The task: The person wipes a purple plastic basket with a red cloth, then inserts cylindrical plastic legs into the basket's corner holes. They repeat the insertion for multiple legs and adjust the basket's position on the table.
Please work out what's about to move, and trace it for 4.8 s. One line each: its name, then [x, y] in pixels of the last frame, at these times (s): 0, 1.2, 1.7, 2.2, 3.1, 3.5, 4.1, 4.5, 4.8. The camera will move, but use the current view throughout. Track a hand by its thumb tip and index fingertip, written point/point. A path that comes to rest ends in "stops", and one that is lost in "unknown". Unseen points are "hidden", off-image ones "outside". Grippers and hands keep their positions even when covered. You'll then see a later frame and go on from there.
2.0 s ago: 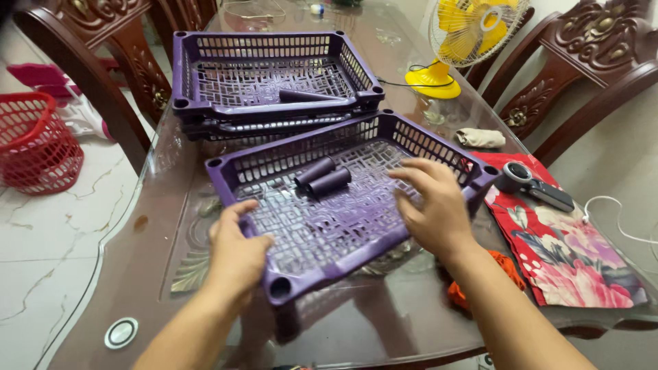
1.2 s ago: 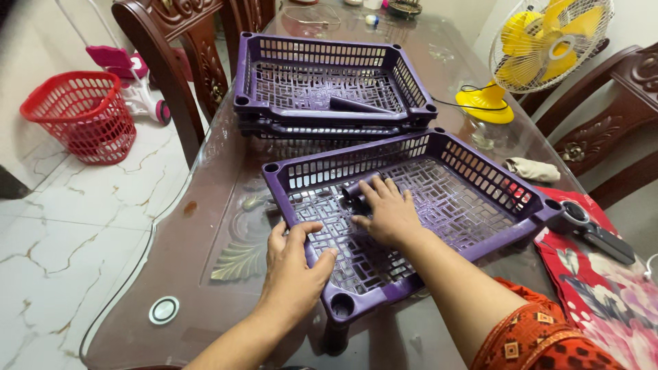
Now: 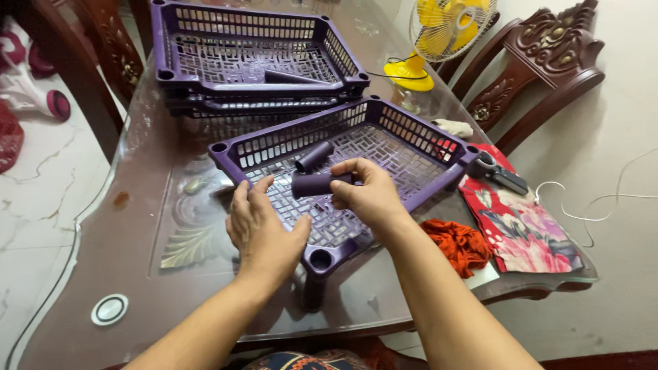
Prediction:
purple plastic basket: [344, 177] [337, 180] [337, 182] [320, 180] [311, 181] [309, 183] [303, 183] stops
purple cylindrical plastic leg: [321, 185] [188, 207] [191, 197] [192, 190] [192, 191] [193, 192] [191, 194] [188, 192] [182, 189]
left hand: [308, 217]/[264, 176] [204, 215]/[178, 195] [205, 206]/[180, 185] [202, 201]/[187, 175] [206, 202]/[187, 178] [206, 204]/[186, 179] [201, 204]/[184, 180] [196, 204]/[182, 177] [192, 200]/[173, 176]
right hand: [332, 184]/[334, 172] [245, 226]/[257, 178] [268, 236]/[262, 196] [261, 242]/[258, 200] [260, 251]/[255, 207] stops

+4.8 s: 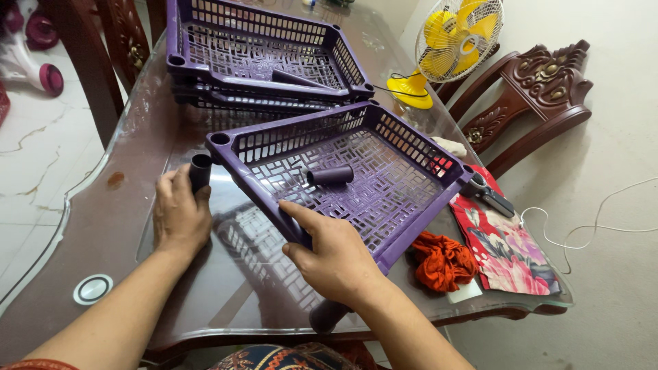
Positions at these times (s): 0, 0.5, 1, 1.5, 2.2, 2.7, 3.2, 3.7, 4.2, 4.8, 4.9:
purple plastic basket: [337, 185] [338, 180] [339, 179] [335, 182] [334, 181] [336, 176] [337, 173] [340, 173] [339, 170] [339, 176] [340, 176]
purple cylindrical plastic leg: [199, 177] [206, 174] [208, 175] [209, 177] [211, 178] [217, 176] [219, 175] [221, 175] [221, 175] [223, 178] hidden
left hand: [207, 189]/[190, 163] [208, 189]/[197, 161] [215, 189]/[203, 160] [215, 190]/[203, 160] [218, 190]/[202, 162] [226, 189]/[213, 170] [192, 148]/[202, 143] [220, 123]/[237, 142] [219, 130]/[233, 141] [221, 128]/[211, 136] [235, 139]/[201, 141]

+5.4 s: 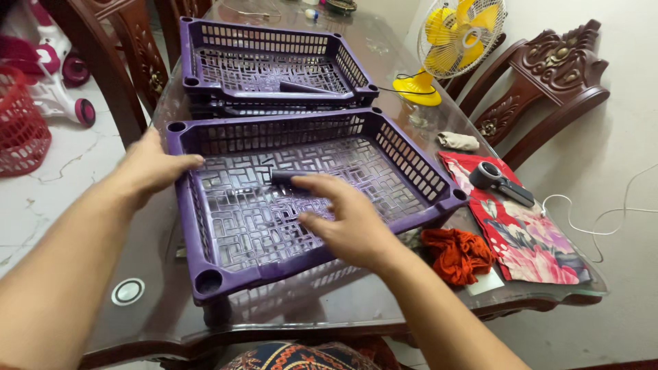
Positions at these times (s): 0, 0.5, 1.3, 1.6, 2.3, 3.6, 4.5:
purple plastic basket: [308, 195] [313, 195] [284, 188] [275, 185] [283, 182] [279, 184] [282, 179]
purple cylindrical plastic leg: [292, 180] [292, 180] [292, 180] [292, 180] [265, 168] [431, 137] [419, 142]
left hand: [201, 161]/[179, 138] [252, 262]/[249, 206] [267, 285]/[261, 220] [223, 282]/[225, 235] [219, 270]/[229, 234] [236, 261]/[212, 225] [206, 165]/[180, 164]
right hand: [299, 218]/[295, 180] [326, 240]/[324, 216] [331, 223]/[333, 222] [310, 229]/[316, 218] [285, 192]/[283, 160] [400, 167]/[407, 139] [398, 189]/[414, 152]

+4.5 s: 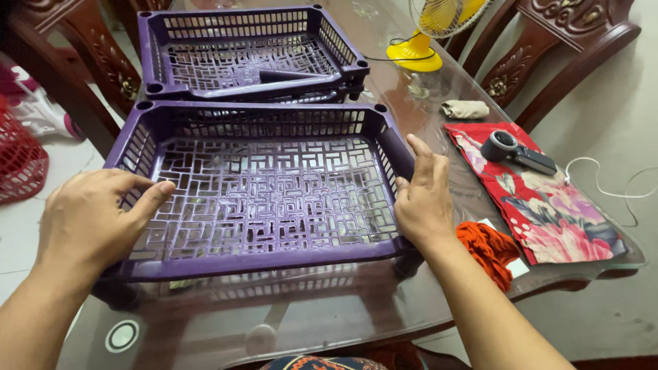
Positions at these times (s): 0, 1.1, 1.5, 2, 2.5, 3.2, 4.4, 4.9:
purple plastic basket: [262, 192] [255, 199] [255, 200] [253, 190] [268, 205] [260, 199] [314, 167] [304, 170]
purple cylindrical plastic leg: [397, 152] [402, 187] [403, 190] [463, 207] [483, 227] [482, 212] [456, 109] [447, 103]
left hand: [174, 188]/[150, 189] [59, 243]/[103, 233] [73, 254]/[71, 239] [53, 240]/[4, 233] [369, 212]/[366, 193] [432, 221]/[384, 184] [438, 203]/[431, 151] [424, 206]/[419, 145]
right hand: [401, 181]/[415, 136] [401, 184]/[420, 144] [407, 183]/[426, 143] [431, 202]/[432, 179] [423, 216]/[423, 197] [414, 217]/[424, 199] [388, 126]/[396, 105] [381, 122]/[389, 99]

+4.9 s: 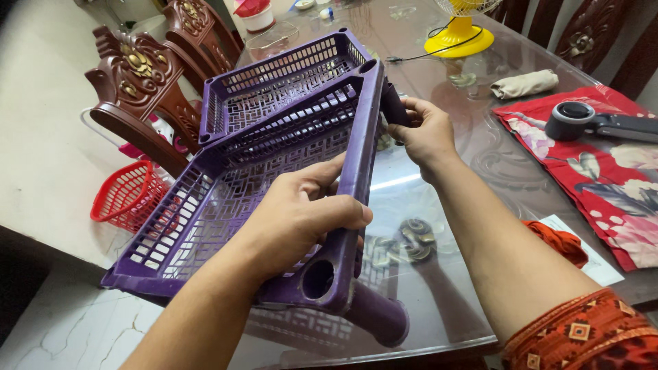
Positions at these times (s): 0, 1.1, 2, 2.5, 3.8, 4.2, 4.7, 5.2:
purple plastic basket: [262, 200] [267, 199] [272, 201] [273, 211] [292, 212] stops
purple cylindrical plastic leg: [394, 106] [406, 106] [411, 112] hidden hidden hidden hidden hidden
left hand: [361, 215]/[375, 154] [368, 221]/[380, 161] [370, 240]/[387, 218] [404, 246]/[395, 198] [354, 252]/[337, 209] [355, 252]/[339, 210] [356, 251]/[339, 210] [354, 235]/[336, 222]
right hand: [388, 130]/[392, 105] [398, 124]/[407, 97] [433, 111]/[406, 120] [442, 131]/[440, 142] [366, 108]/[388, 76] [376, 127]/[398, 93] [370, 140]/[397, 102] [411, 183]/[434, 132]

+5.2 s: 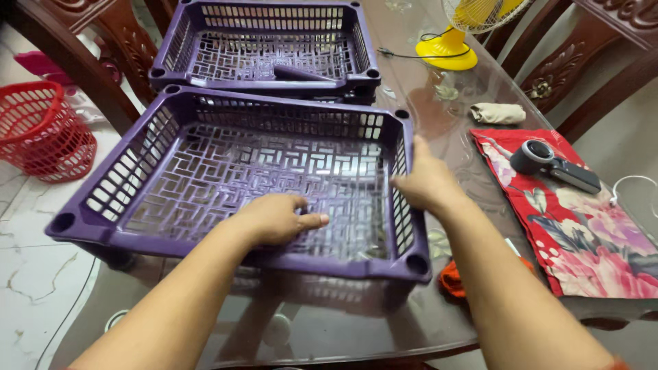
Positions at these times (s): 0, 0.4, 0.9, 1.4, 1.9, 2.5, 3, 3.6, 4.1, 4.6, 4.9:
purple plastic basket: [262, 185] [264, 182] [262, 183] [254, 180] [250, 181] [322, 176] [324, 173] [326, 179] [322, 181] [330, 189] [332, 187]
left hand: [328, 224]/[305, 205] [320, 238]/[300, 239] [321, 237]/[298, 240] [320, 234]/[297, 239] [318, 231]/[297, 233] [230, 189]/[214, 172] [231, 157]/[186, 109] [234, 160]/[171, 108] [237, 183]/[193, 147] [216, 161]/[184, 136] [243, 182]/[213, 159]
right hand: [391, 180]/[422, 134] [396, 145]/[431, 106] [365, 180]/[390, 127] [357, 189]/[383, 131] [345, 194]/[365, 140] [407, 206]/[417, 185] [394, 213]/[409, 192] [392, 214]/[409, 194] [390, 212]/[405, 193] [334, 209]/[344, 209] [332, 214]/[348, 216]

